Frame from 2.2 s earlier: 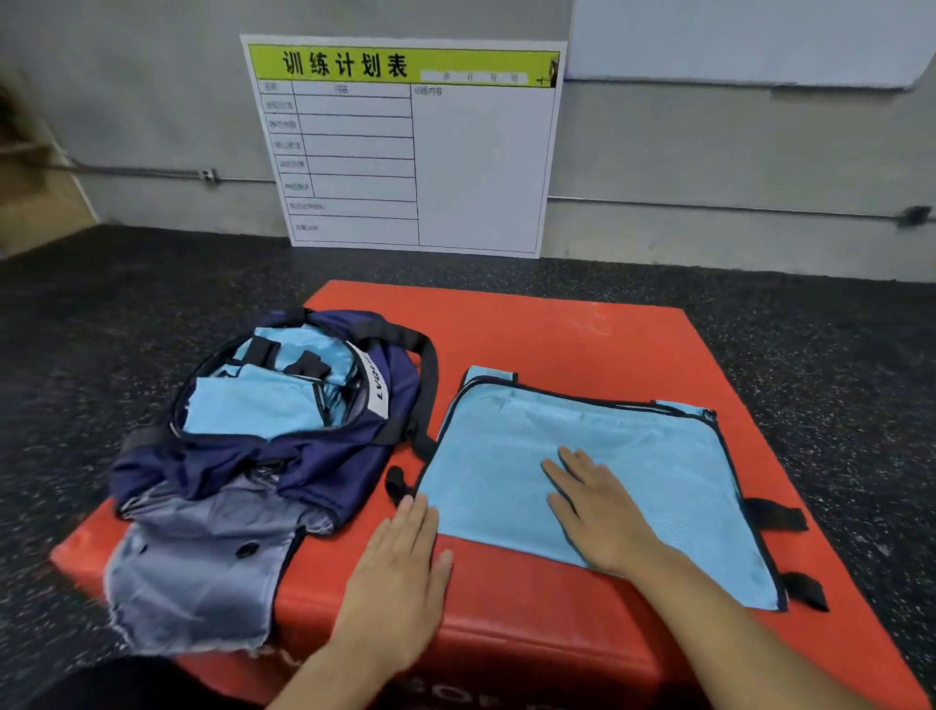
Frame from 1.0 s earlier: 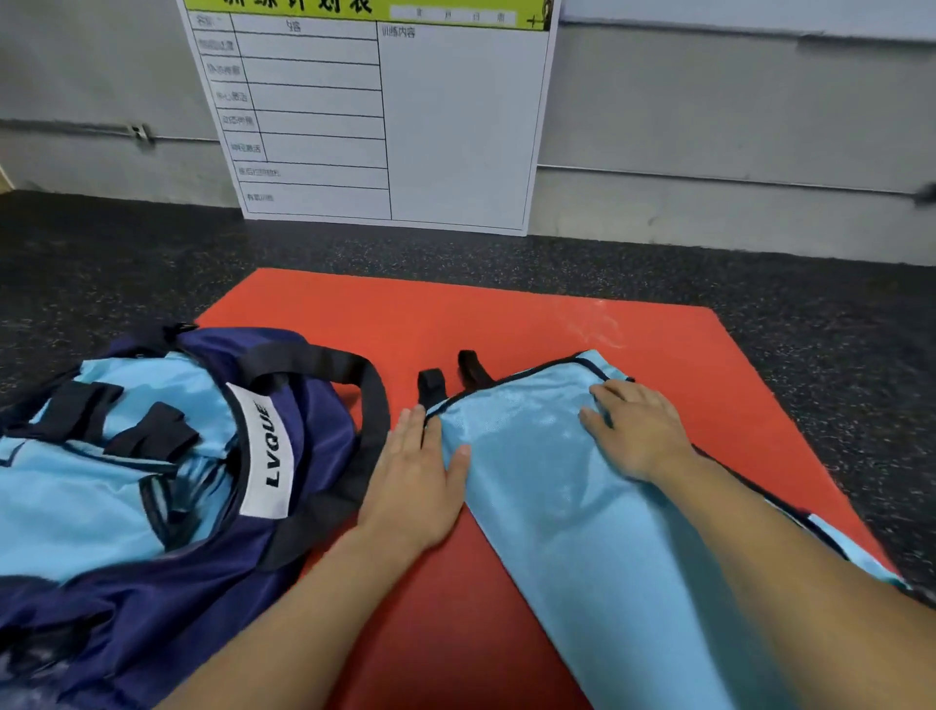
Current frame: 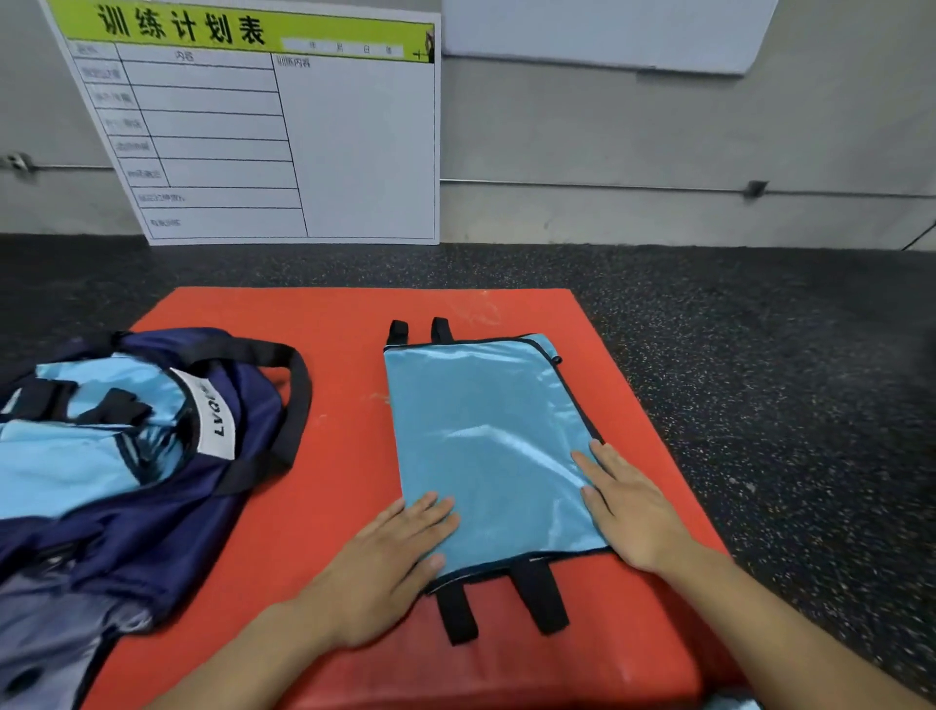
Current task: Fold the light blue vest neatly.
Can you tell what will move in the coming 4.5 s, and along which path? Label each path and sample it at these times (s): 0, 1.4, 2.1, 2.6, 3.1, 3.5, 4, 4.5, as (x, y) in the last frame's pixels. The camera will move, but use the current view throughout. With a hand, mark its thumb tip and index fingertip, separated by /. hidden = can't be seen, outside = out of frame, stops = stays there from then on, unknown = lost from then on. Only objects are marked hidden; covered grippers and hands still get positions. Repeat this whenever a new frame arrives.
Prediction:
light blue vest with black trim: (490, 454) (489, 562) (490, 540) (482, 518) (477, 493) (480, 476) stops
left hand: (441, 558)/(459, 511) (360, 614)/(375, 612) (374, 542)/(400, 550) (375, 533)/(394, 506) (385, 465)/(404, 438) (381, 441)/(399, 413) (446, 469)/(438, 447) (431, 477)/(416, 454)
right hand: (587, 484)/(582, 447) (617, 639)/(603, 631) (638, 504)/(585, 532) (569, 533)/(555, 504) (550, 467)/(533, 437) (546, 437)/(534, 411) (454, 457)/(453, 428) (481, 455)/(480, 423)

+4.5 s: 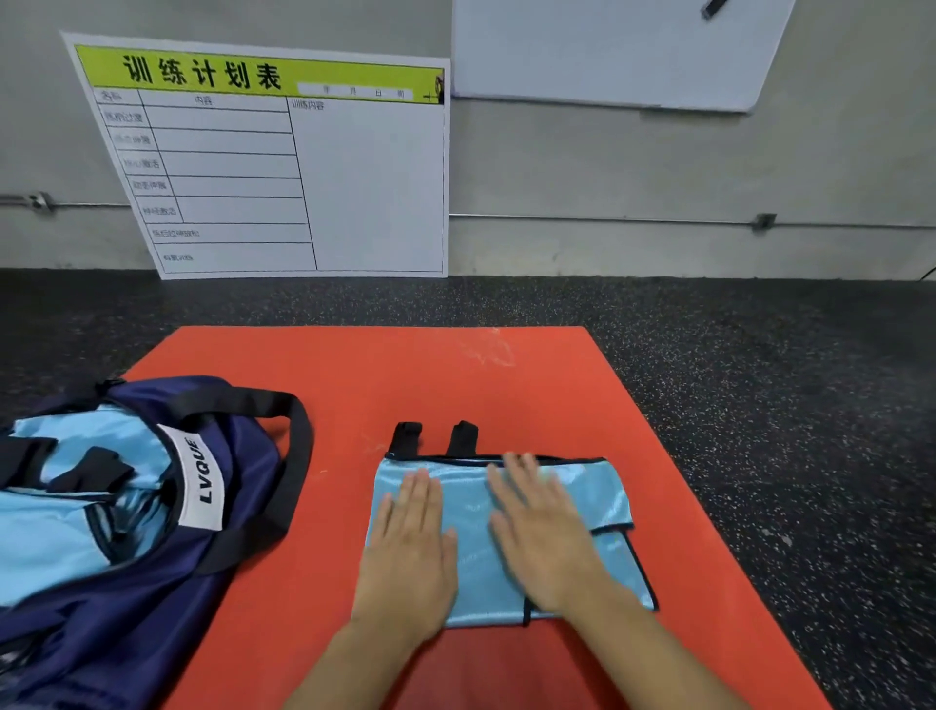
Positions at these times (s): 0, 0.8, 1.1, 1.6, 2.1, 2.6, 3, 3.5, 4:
light blue vest with black trim: (497, 539) (485, 540) (498, 539) (521, 509) (501, 529) (508, 547) (502, 568) (504, 568) (492, 621)
left hand: (443, 537)/(426, 507) (390, 526)/(374, 475) (386, 530)/(381, 470) (384, 507)/(379, 448) (438, 626)/(441, 534) (488, 684)/(492, 660) (441, 709)/(452, 672) (465, 698)/(472, 682) (389, 627)/(377, 651)
right hand: (499, 512)/(496, 473) (544, 500)/(542, 462) (479, 490)/(457, 474) (545, 475)/(540, 449) (616, 573)/(592, 533) (616, 670)/(597, 623) (605, 660)/(600, 665) (625, 660)/(596, 638) (549, 631)/(561, 633)

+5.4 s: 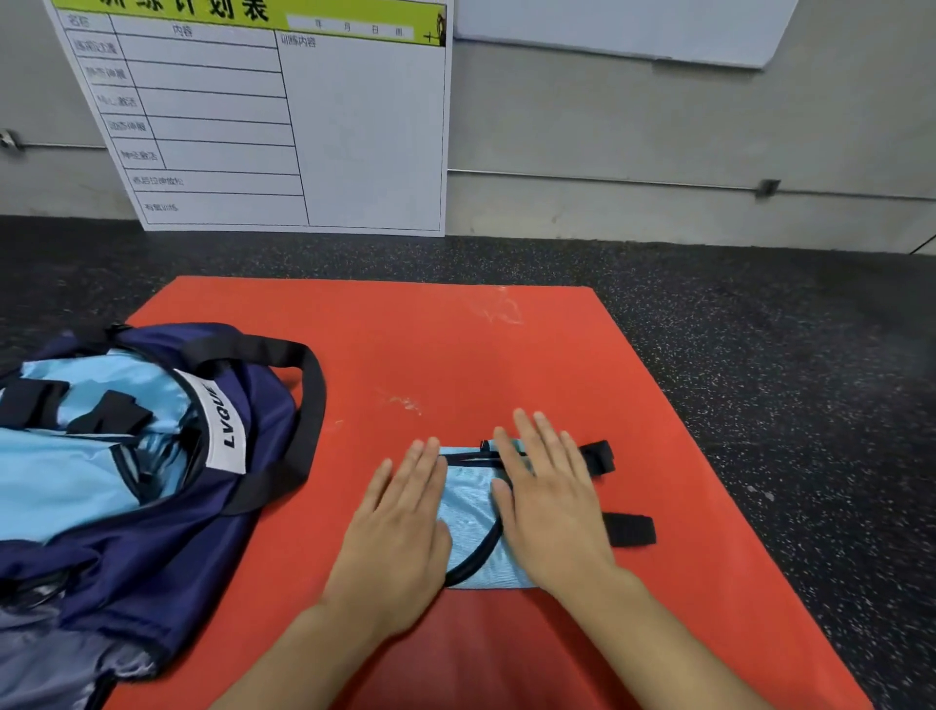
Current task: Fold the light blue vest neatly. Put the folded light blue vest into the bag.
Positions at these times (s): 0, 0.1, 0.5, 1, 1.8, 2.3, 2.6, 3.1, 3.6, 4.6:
light blue vest with black trim: (497, 515) (497, 515) (496, 510) (494, 515) (511, 530) (520, 567) (510, 536) (504, 494) (501, 486) (298, 453)
left hand: (433, 523)/(433, 467) (431, 533)/(426, 483) (393, 509)/(391, 465) (421, 480)/(444, 441) (418, 572)/(431, 534) (421, 658)/(442, 563) (453, 629)/(464, 515) (435, 497)/(422, 420) (435, 499)/(451, 481) (263, 482)/(274, 427)
right hand: (500, 479)/(506, 434) (476, 485)/(488, 441) (429, 486)/(442, 433) (466, 546)/(471, 500) (578, 507)/(569, 467) (587, 644)/(556, 596) (577, 559)/(566, 549) (562, 513)/(548, 498) (549, 496)/(533, 469) (424, 452)/(403, 402)

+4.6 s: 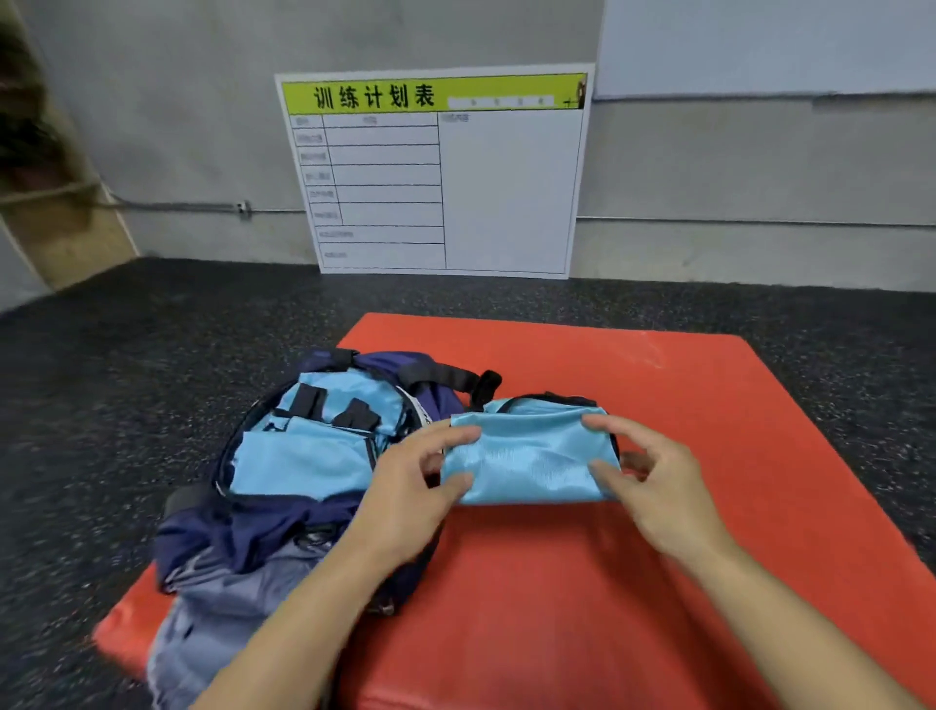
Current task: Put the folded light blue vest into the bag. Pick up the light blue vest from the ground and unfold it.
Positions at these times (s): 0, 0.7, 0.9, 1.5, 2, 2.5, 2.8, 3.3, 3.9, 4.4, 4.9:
light blue vest with black trim: (529, 451) (230, 367) (225, 367) (246, 375) (259, 491) stops
left hand: (468, 476)/(482, 434) (273, 401)/(288, 387) (307, 390)/(295, 396) (310, 402)/(319, 376) (491, 392)/(495, 346) outside outside outside outside outside outside
right hand: (593, 470)/(581, 425) (360, 404)/(356, 372) (354, 393)/(360, 376) (346, 415)/(357, 379) (560, 436)/(561, 377) outside outside outside outside outside outside

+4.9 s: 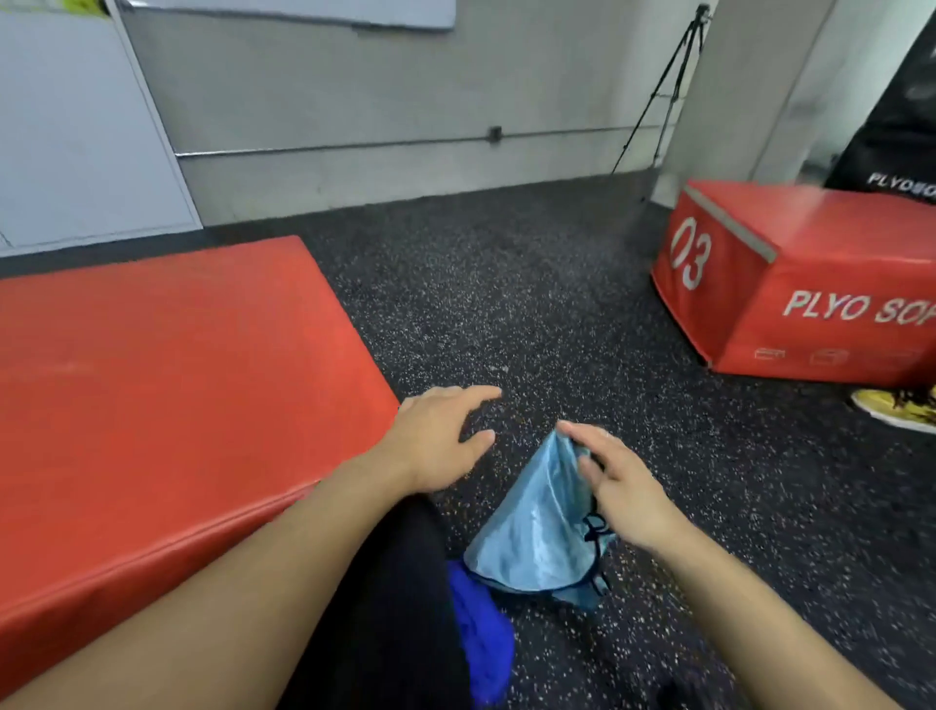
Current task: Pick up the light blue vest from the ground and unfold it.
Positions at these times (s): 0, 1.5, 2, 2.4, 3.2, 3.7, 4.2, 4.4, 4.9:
light blue vest with black trim: (541, 527) outside outside outside outside outside outside outside outside
left hand: (491, 430)/(499, 383) outside outside unknown
right hand: (585, 459)/(557, 427) outside outside outside outside outside outside outside outside

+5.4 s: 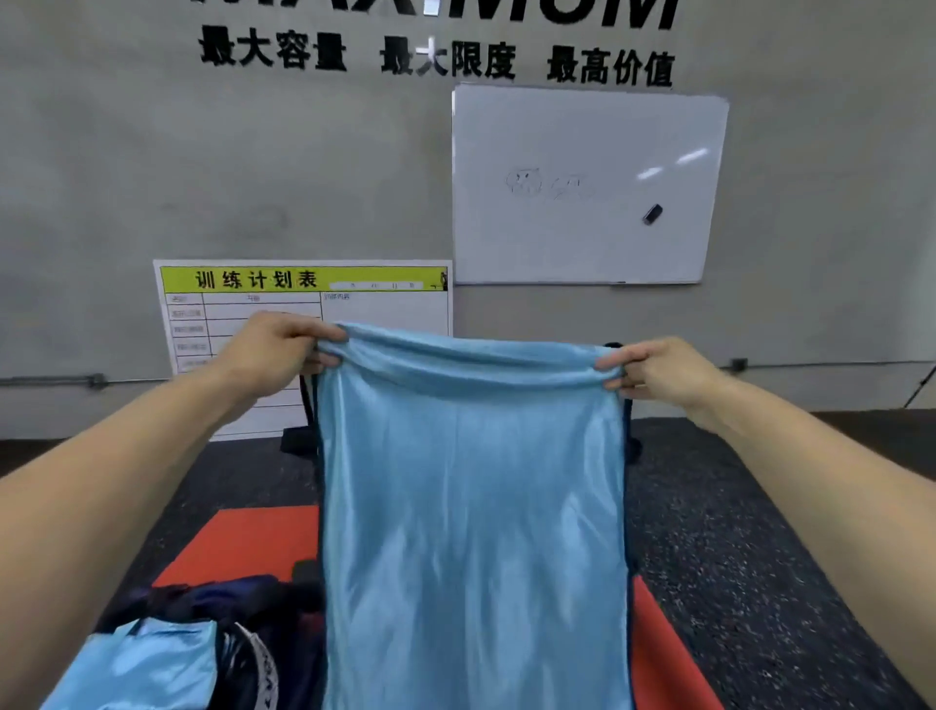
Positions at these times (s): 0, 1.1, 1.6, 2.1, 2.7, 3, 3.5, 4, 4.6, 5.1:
light blue vest with black trim: (475, 527) outside outside outside outside outside outside outside outside outside
left hand: (301, 347)/(340, 348) outside outside outside (338, 677)/(373, 637) (372, 691)/(387, 644) (424, 696)/(400, 654) outside outside outside
right hand: (635, 374)/(603, 374) outside outside outside (608, 646)/(582, 631) (578, 634)/(565, 618) (525, 674)/(528, 632) outside/(508, 678) outside outside/(414, 674)

